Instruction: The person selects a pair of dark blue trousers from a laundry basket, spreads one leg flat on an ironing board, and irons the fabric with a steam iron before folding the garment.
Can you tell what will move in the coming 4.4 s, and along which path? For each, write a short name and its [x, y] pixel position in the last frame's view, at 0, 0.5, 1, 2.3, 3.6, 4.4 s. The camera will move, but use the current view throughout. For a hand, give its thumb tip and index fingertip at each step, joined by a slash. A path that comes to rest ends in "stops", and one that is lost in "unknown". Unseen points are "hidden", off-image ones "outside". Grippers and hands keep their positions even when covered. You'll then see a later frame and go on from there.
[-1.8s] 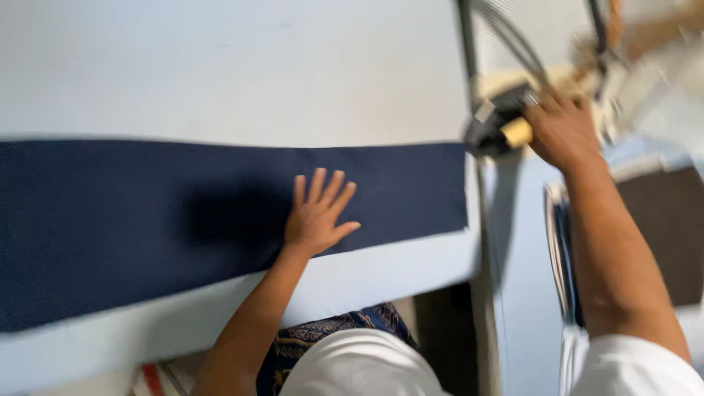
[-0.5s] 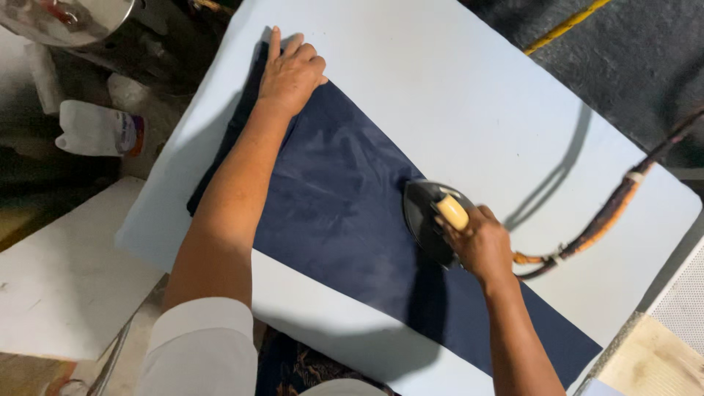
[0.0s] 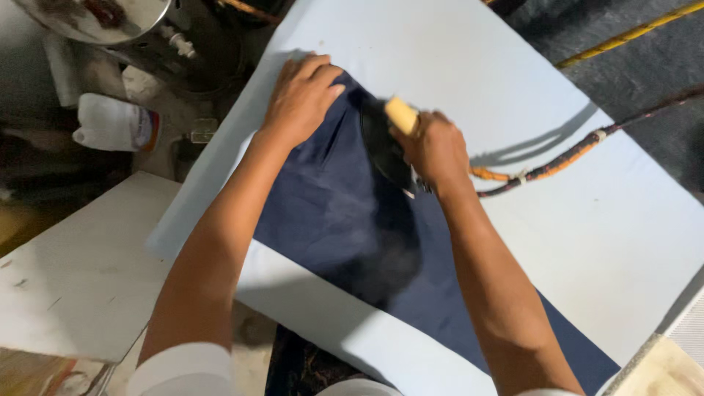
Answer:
dark blue trousers: [396, 231] [396, 226] [380, 223] [413, 235] [386, 228] [412, 247]
black steam iron with yellow handle: [398, 143] [390, 130] [442, 214] [346, 240] [508, 321] [509, 365]
left hand: [339, 91]/[335, 75] [245, 221]/[225, 215] [250, 216]/[234, 207] [234, 221]/[231, 211] [222, 206]/[217, 208] [232, 204]/[221, 197]
right hand: [394, 131]/[416, 125] [375, 107]/[406, 99] [448, 200]/[466, 196] [353, 246]/[369, 225] [522, 317]/[533, 319] [514, 362]/[528, 358]

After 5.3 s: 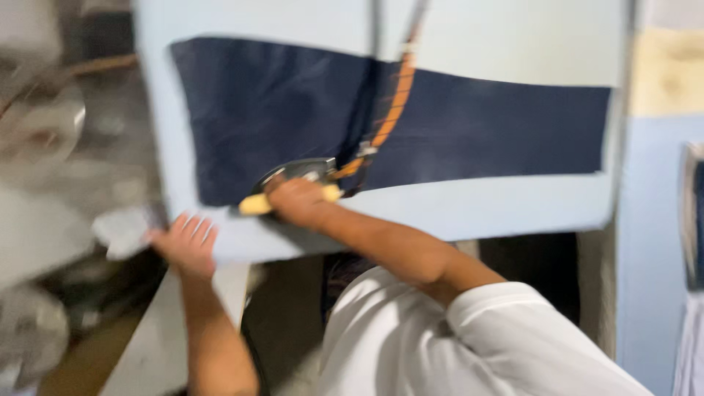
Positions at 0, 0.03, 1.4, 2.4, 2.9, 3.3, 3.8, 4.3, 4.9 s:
dark blue trousers: [363, 123] [363, 123] [363, 123] [363, 123] [363, 123] [363, 123] [363, 123] [363, 123] [376, 129]
black steam iron with yellow handle: [295, 189] [292, 188] [576, 132] [429, 153] [598, 113] [640, 86] [665, 65] [652, 58] [652, 58]
left hand: [142, 236]/[183, 216] [139, 238]/[181, 217] [369, 208]/[349, 194] [326, 208]/[309, 191] [435, 177]/[424, 156] [465, 169]/[454, 146] [443, 178]/[431, 157] [246, 79]/[243, 57] [205, 72]/[194, 66]
right hand: [282, 202]/[278, 184] [283, 203]/[278, 188] [582, 115]/[602, 114] [436, 146]/[437, 141] [615, 95]/[631, 97] [656, 61]/[674, 69] [681, 52]/outside [574, 106]/[571, 87] [606, 107]/[601, 105]

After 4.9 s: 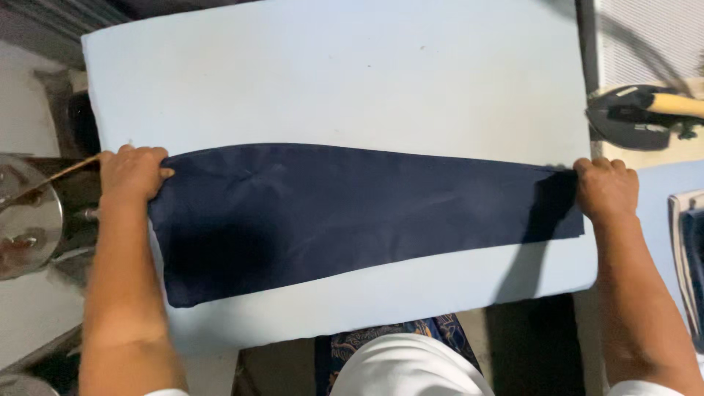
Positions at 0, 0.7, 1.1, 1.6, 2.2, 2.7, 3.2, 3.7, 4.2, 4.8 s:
dark blue trousers: [347, 211] [353, 194] [357, 218] [344, 220] [330, 219] [330, 219] [330, 219] [330, 219] [330, 219] [320, 215]
black steam iron with yellow handle: [644, 116] [644, 116] [644, 116] [644, 116] [644, 116] [639, 131] [450, 227] [291, 266] [223, 284] [308, 270]
left hand: [171, 173]/[161, 167] [108, 300]/[117, 290] [172, 312]/[163, 311] [189, 296]/[163, 302] [446, 246]/[431, 209] [450, 247]/[436, 210] [240, 257]/[205, 250] [202, 285]/[168, 275] [139, 350]/[141, 334] [178, 302]/[161, 298]
right hand: [588, 178]/[583, 174] [637, 237]/[644, 220] [591, 242]/[610, 241] [606, 230]/[623, 226] [626, 152]/[671, 118] [637, 131]/[657, 125] [448, 222]/[468, 209] [279, 269]/[285, 245] [209, 296]/[212, 274] [299, 275]/[303, 246]

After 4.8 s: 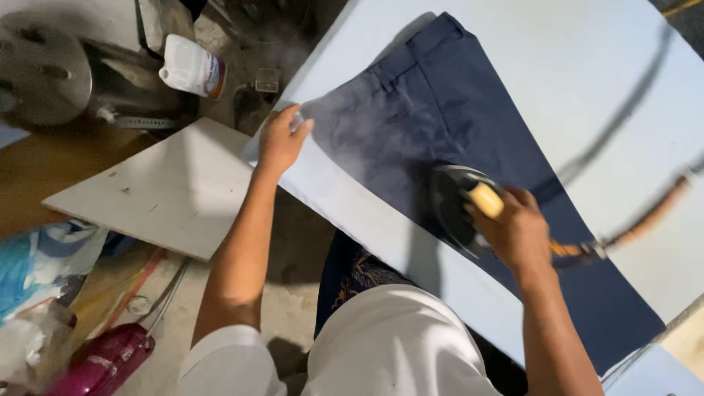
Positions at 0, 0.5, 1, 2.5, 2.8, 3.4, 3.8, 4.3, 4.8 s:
dark blue trousers: [479, 176] [476, 183] [485, 181] [489, 185] [498, 203] [490, 192] [483, 196] [473, 188] [471, 189]
black steam iron with yellow handle: [475, 211] [490, 216] [449, 193] [605, 308] [629, 351] [502, 235] [448, 217] stops
left hand: [309, 126]/[297, 109] [316, 120]/[306, 114] [326, 97]/[315, 81] [405, 73]/[394, 35] [351, 124]/[330, 96] [315, 124]/[294, 110] [319, 117]/[298, 103] [328, 118]/[319, 105] [332, 119]/[310, 102]
right hand: [470, 209]/[491, 191] [487, 207]/[510, 208] [454, 198]/[472, 184] [618, 303]/[631, 314] [643, 349]/[652, 362] [498, 236]/[516, 227] [444, 215]/[459, 206] [451, 210]/[470, 211] [449, 214]/[466, 209]

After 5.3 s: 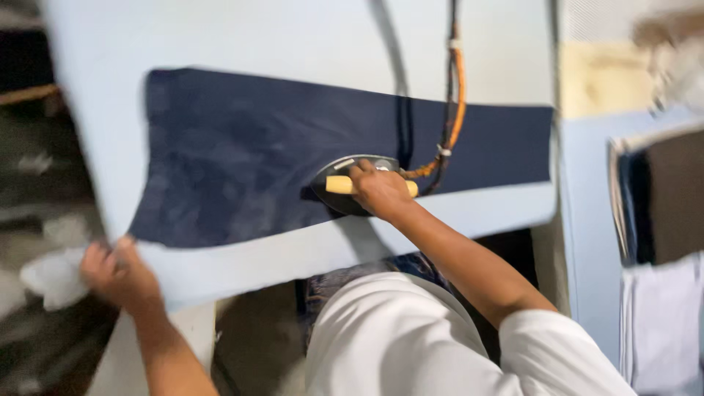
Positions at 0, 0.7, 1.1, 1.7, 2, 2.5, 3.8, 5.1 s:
dark blue trousers: [319, 148] [383, 135] [383, 135] [383, 135] [368, 139] [375, 127] [381, 183] [362, 180]
black steam iron with yellow handle: [357, 185] [569, 123] [596, 95] [585, 78] stops
left hand: [127, 239]/[99, 242] [306, 148]/[285, 137] [346, 148]/[330, 133] [214, 92]/[211, 65] [196, 93]/[199, 80] [175, 94]/[159, 84] [170, 157]/[155, 176] [417, 192]/[402, 157]
right hand: [363, 190]/[365, 177] [575, 108]/[592, 112] [602, 74]/[618, 76] [527, 118]/[524, 92] [528, 120]/[527, 108] [576, 114]/[574, 115] [554, 169]/[566, 176] [567, 165]/[566, 171]

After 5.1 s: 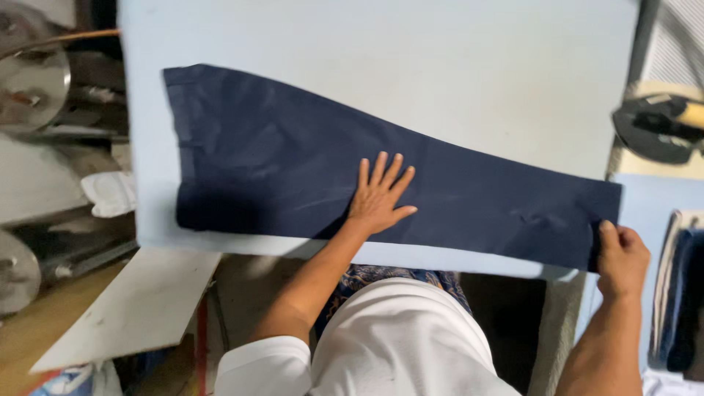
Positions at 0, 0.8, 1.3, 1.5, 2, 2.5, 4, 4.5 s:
dark blue trousers: [368, 181] [269, 151] [274, 154] [266, 155] [272, 170] [272, 172] [177, 194] [170, 168]
left hand: [414, 208]/[409, 168] [177, 171]/[198, 164] [187, 187]/[173, 174] [193, 188]/[176, 178] [325, 233]/[321, 228] [378, 231]/[382, 236] [268, 239]/[271, 234] [166, 219]/[157, 217]
right hand: [602, 225]/[601, 232] [268, 208]/[270, 174] [357, 201]/[368, 166] [365, 169]/[368, 137] [388, 140]/[396, 129] [394, 136]/[395, 130] [296, 110]/[287, 105] [201, 76]/[196, 58]

